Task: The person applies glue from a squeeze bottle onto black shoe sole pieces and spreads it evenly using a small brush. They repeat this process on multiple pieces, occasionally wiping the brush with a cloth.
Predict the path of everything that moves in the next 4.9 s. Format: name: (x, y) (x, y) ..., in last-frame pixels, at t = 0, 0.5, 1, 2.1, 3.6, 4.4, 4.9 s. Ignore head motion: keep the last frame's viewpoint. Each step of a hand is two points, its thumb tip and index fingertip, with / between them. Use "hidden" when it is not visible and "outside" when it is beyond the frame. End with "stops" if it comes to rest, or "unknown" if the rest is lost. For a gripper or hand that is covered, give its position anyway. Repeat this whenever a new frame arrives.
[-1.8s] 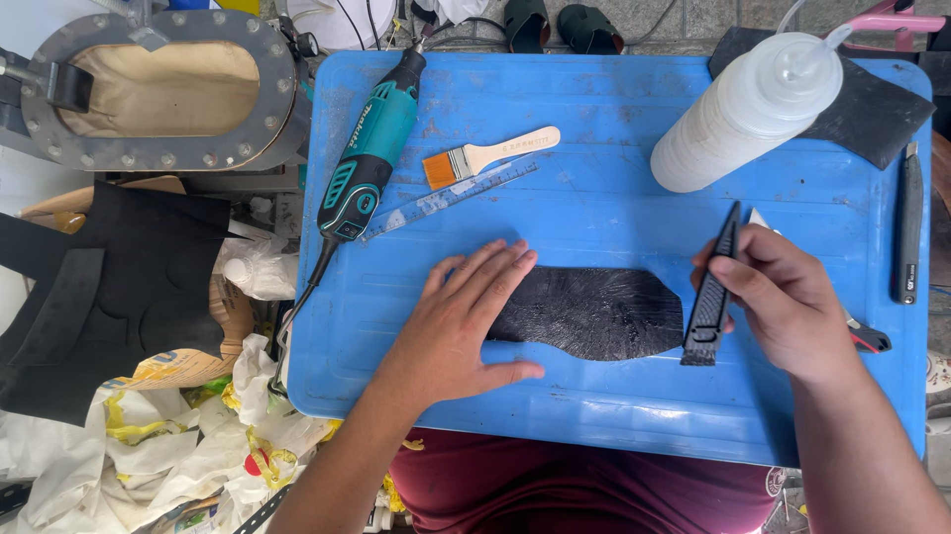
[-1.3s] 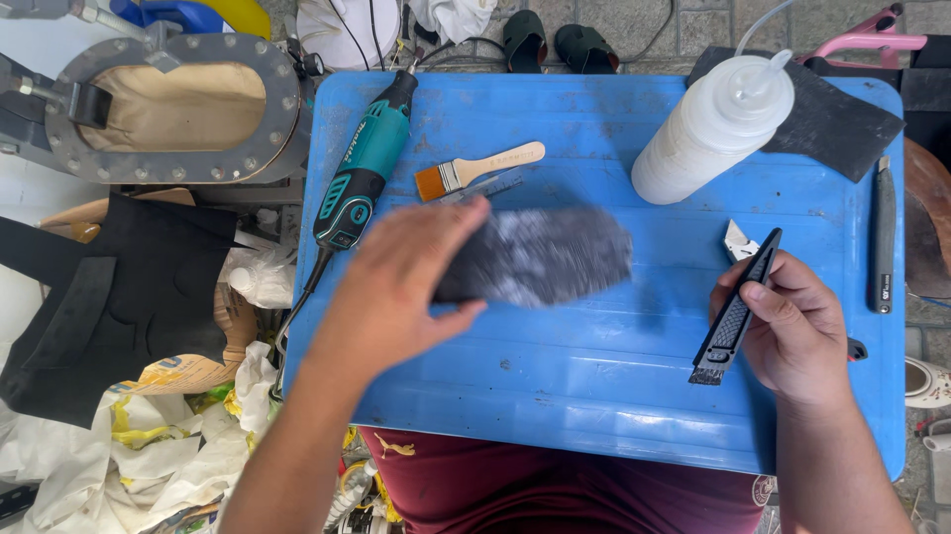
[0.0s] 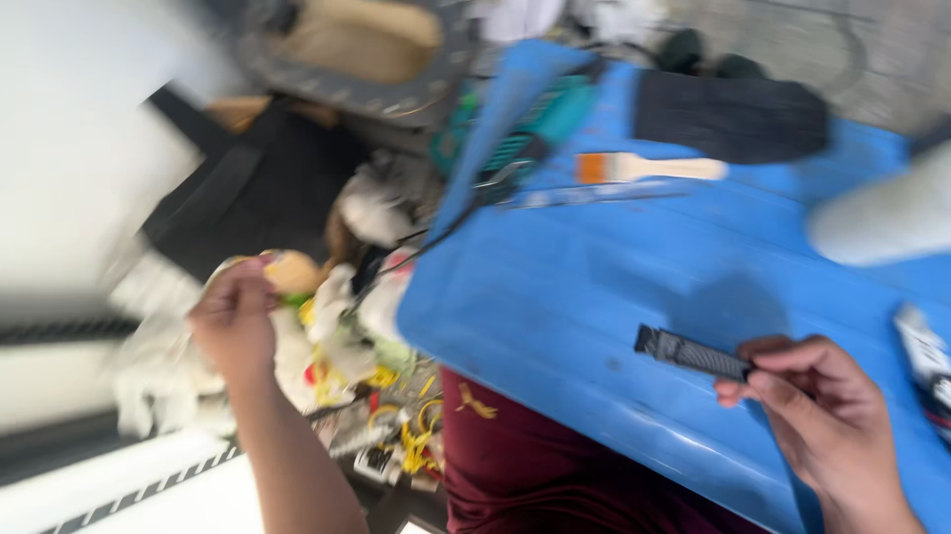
black glue brush: (701, 356) (649, 315) (625, 310) (688, 353) (673, 350) (689, 340) (712, 337)
black sole piece: (728, 116) (728, 116) (728, 116) (728, 116) (728, 116) (683, 145) (685, 102)
crumpled white cloth: hidden (382, 260) (284, 366) (580, 308) (540, 351) hidden hidden
left hand: (253, 267)/(261, 262) (387, 290)/(394, 282) (284, 346)/(273, 350) (658, 340)/(651, 319) (514, 310)/(515, 309) (610, 179)/(639, 93) (601, 160)/(651, 41)
right hand: (764, 380)/(764, 360) (668, 340)/(654, 312) (636, 330)/(629, 309) (670, 356)/(669, 333) (682, 358)/(656, 358) (667, 356)/(675, 343) (674, 346)/(702, 362)

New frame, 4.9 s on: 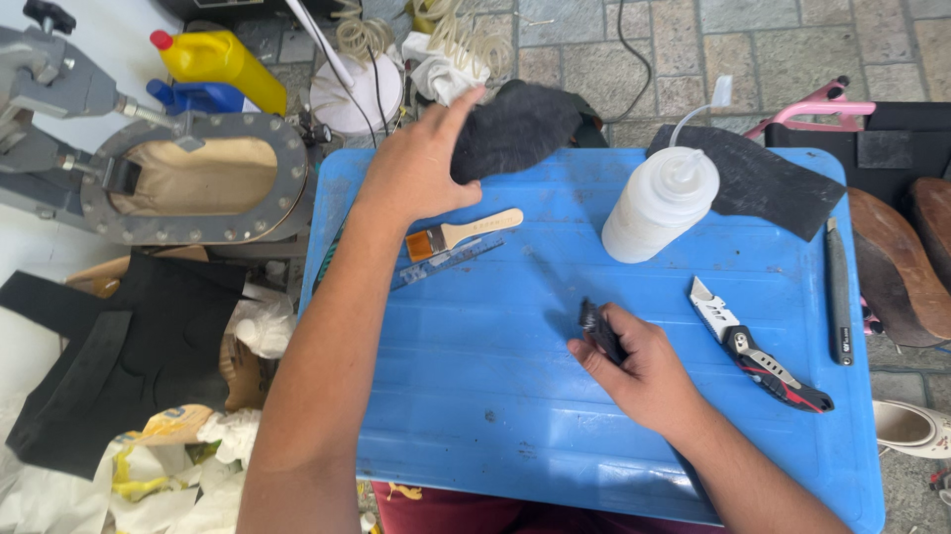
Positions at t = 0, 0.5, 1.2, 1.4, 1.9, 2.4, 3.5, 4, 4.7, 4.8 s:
black glue brush: (602, 332) (644, 350) (638, 317) (639, 316) (637, 310) (633, 310) (626, 318) (810, 277) (792, 129) (804, 122)
black sole piece: (513, 133) (485, 237) (464, 330) (469, 327) (476, 327) (478, 329) (520, 258) (526, 272) (509, 169) (510, 171)
black sole piece: (758, 181) (758, 181) (758, 181) (758, 181) (758, 181) (758, 181) (758, 181) (758, 181) (738, 157) (741, 169)
left hand: (467, 195)/(474, 86) (541, 292)/(436, 252) (413, 370)/(460, 268) (408, 354)/(465, 262) (417, 352)/(475, 269) (407, 341)/(477, 270) (515, 309)/(506, 173) (518, 323)/(518, 216) (492, 221)/(509, 107) (495, 223)/(507, 110)
right hand: (571, 349)/(599, 357) (569, 350)/(616, 351) (584, 333)/(617, 334) (594, 326)/(618, 338) (585, 336)/(618, 337) (587, 332)/(616, 334) (582, 343)/(590, 308) (729, 268)/(773, 281) (739, 213)/(809, 144) (750, 204)/(810, 154)

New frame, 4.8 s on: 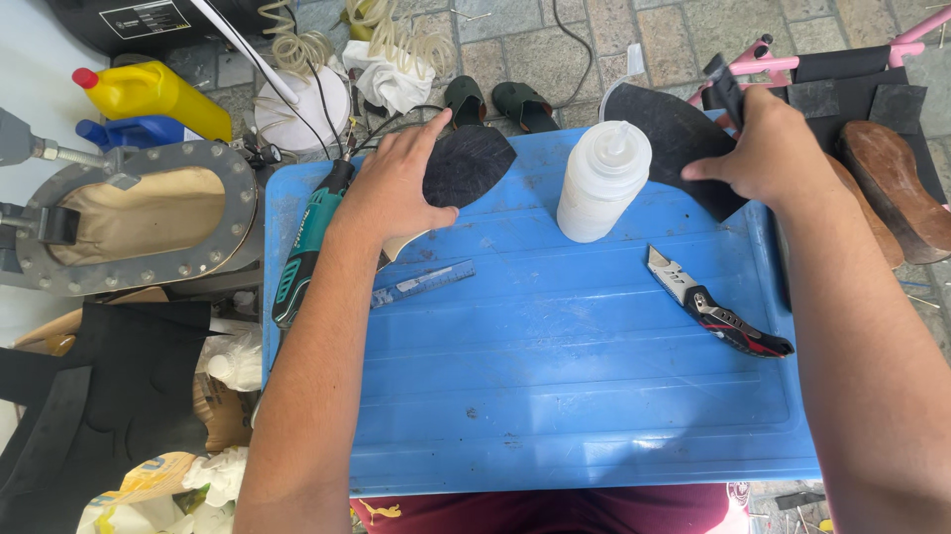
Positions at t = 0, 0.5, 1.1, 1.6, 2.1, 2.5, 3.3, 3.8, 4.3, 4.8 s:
black glue brush: (728, 95) (904, 260) (646, 288) (615, 280) (613, 238) (547, 273) (456, 329) (515, 354) (559, 368) (565, 373)
black sole piece: (456, 171) (433, 176) stops
black sole piece: (676, 145) (774, 297) (492, 294) stops
crumpled white cloth: (220, 475) (220, 475) (220, 475) (220, 475) (220, 475) (220, 475) (187, 513) (310, 422) (419, 430) (422, 431)
white squeeze glue bottle: (602, 182) (602, 182) (602, 182) (602, 182) (621, 157) (512, 231) (410, 314) (469, 329) (507, 349) (511, 354)
small metal ruler: (416, 285) (416, 285) (416, 285) (398, 294) (411, 260) (380, 308) stops
left hand: (447, 224)/(443, 110) (402, 234)/(402, 217) (466, 480)/(478, 462) (425, 293)/(427, 263) (400, 296)/(392, 270) (142, 522)/(147, 511) (151, 519)/(144, 532) (314, 426)/(279, 424) (357, 407)/(383, 390) (426, 415)/(407, 412)
right hand: (689, 178)/(738, 124) (818, 285)/(869, 298) (615, 289)/(620, 277) (668, 220)/(571, 241) (676, 195)/(574, 192) (526, 220)/(505, 210) (445, 300)/(412, 290) (509, 314)/(477, 303) (546, 342)/(519, 333) (535, 353)/(523, 344)

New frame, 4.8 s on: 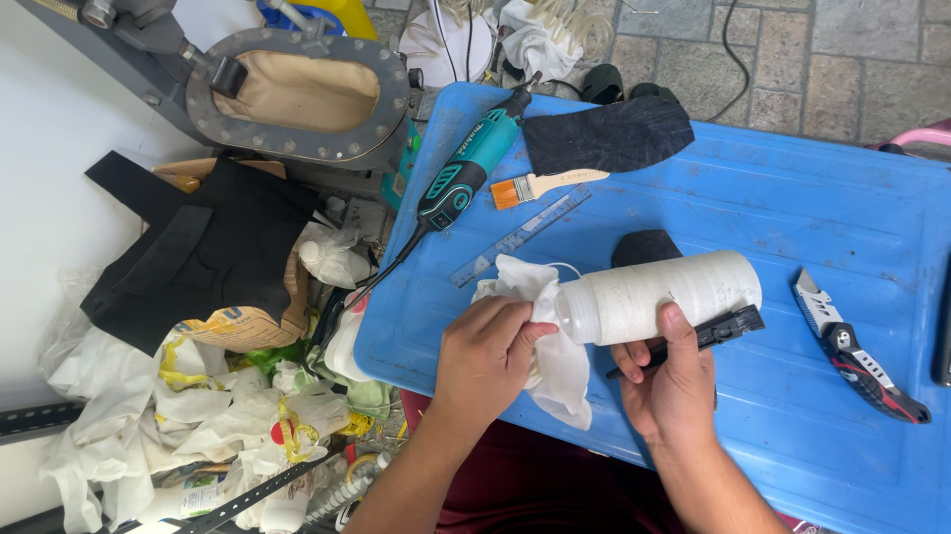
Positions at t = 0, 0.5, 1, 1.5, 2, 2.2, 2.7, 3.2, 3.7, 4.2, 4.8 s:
black glue brush: (698, 337) (707, 329) (719, 325) (879, 350) (933, 437) (937, 401) (944, 314) (920, 258) (807, 238) (792, 236) (794, 231)
black sole piece: (649, 252) (649, 252) (649, 252) (649, 252) (649, 252) (662, 314) stops
crumpled white cloth: (545, 338) (540, 352) (539, 344) (282, 411) hidden hidden hidden hidden hidden hidden hidden
white squeeze glue bottle: (657, 298) (663, 291) (683, 286) (891, 294) (929, 389) (925, 378) outside (926, 196) (817, 172) (803, 170) (806, 167)
black and red folding utility knife: (853, 353) (853, 353) (853, 353) (853, 353) (853, 353) (868, 315) (946, 215) (940, 200) stops
left hand: (551, 327)/(533, 318) (542, 316)/(533, 319) (527, 327)/(515, 309) (231, 387)/(223, 364) (495, 330)/(479, 287) (646, 313)/(626, 220) (656, 330)/(656, 223) (650, 268)/(635, 228) (630, 277)/(638, 255) (632, 268)/(639, 253) (630, 266)/(640, 253)
right hand: (678, 306)/(656, 300) (681, 306)/(658, 298) (712, 294)/(683, 287) (945, 306)/(867, 288) outside/(861, 357) outside/(849, 349) outside/(884, 249) (892, 222)/(859, 206) (741, 208)/(785, 172) (726, 206)/(759, 175) (726, 203)/(758, 173)

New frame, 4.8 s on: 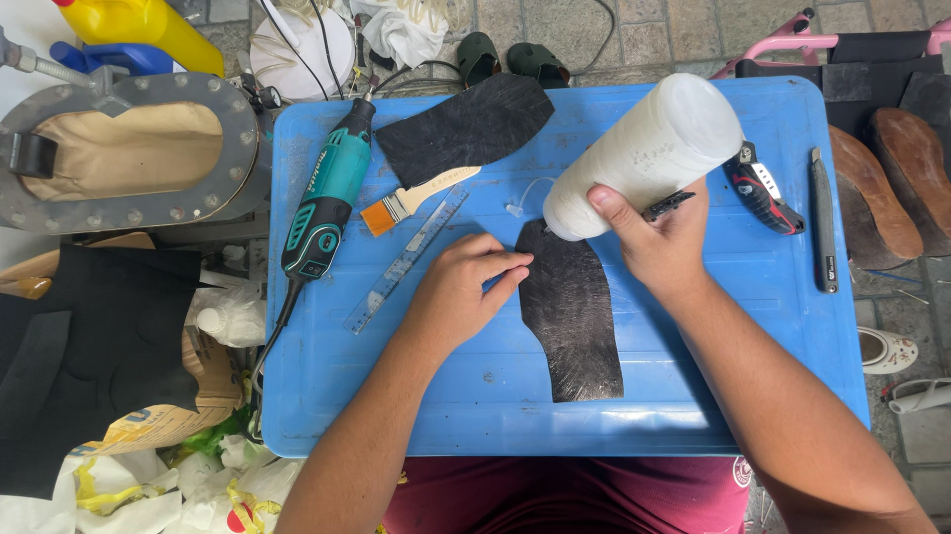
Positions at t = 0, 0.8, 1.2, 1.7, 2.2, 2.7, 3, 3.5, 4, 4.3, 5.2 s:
black glue brush: (663, 206) (707, 237) (721, 261) (753, 306) (750, 349) (734, 381) (730, 342) (726, 287) (712, 257) (643, 226) (659, 262)
black sole piece: (569, 311) (569, 311) (569, 311) (569, 311) (569, 311) (569, 311) (569, 311) (569, 311) (569, 311) (569, 311) (563, 337)
white squeeze glue bottle: (642, 157) (684, 186) (696, 208) (726, 253) (720, 295) (704, 325) (701, 290) (688, 251) (689, 220) (645, 161) (689, 123)
left hand: (525, 273)/(532, 257) (527, 275)/(534, 258) (527, 275)/(534, 259) (526, 276)/(534, 259) (524, 275)/(531, 258) (523, 274)/(530, 258) (522, 278)/(530, 258) (519, 284)/(525, 263) (520, 289)/(526, 264) (542, 297)/(519, 264) (540, 327)/(509, 303)
right hand: (593, 193)/(615, 153) (634, 218)/(654, 177) (646, 241)/(665, 198) (674, 281)/(695, 233) (673, 325)/(689, 272) (655, 356)/(682, 289) (664, 319)/(693, 254) (665, 262)/(662, 233) (706, 217)/(652, 208) (717, 142)/(628, 141) (674, 277)/(689, 254)

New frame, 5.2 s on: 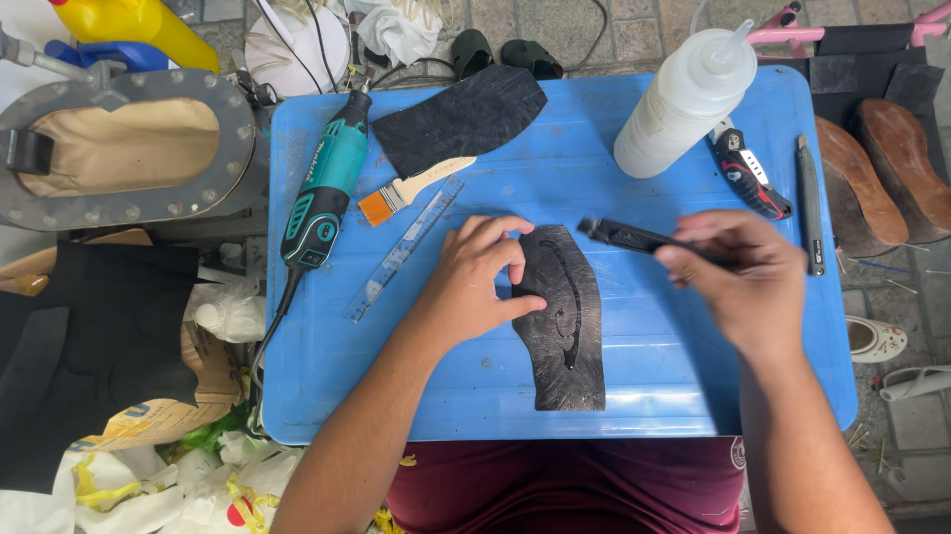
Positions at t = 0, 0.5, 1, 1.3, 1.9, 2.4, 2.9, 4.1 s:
black glue brush: (654, 242) (668, 223) (606, 216) (607, 206) (615, 236) (622, 234) (640, 240) (649, 253)
left hand: (537, 309)/(507, 285) (536, 317)/(498, 294) (537, 316)/(495, 292) (537, 315)/(495, 292) (536, 315)/(505, 281) (537, 317)/(505, 289) (536, 325)/(501, 298) (516, 360)/(517, 247)
right hand: (669, 257)/(683, 234) (696, 209)/(712, 165) (604, 217)/(602, 206) (607, 201)/(607, 196) (621, 226)/(622, 222) (626, 230)/(629, 228) (627, 237)/(629, 232) (634, 256)/(639, 245)

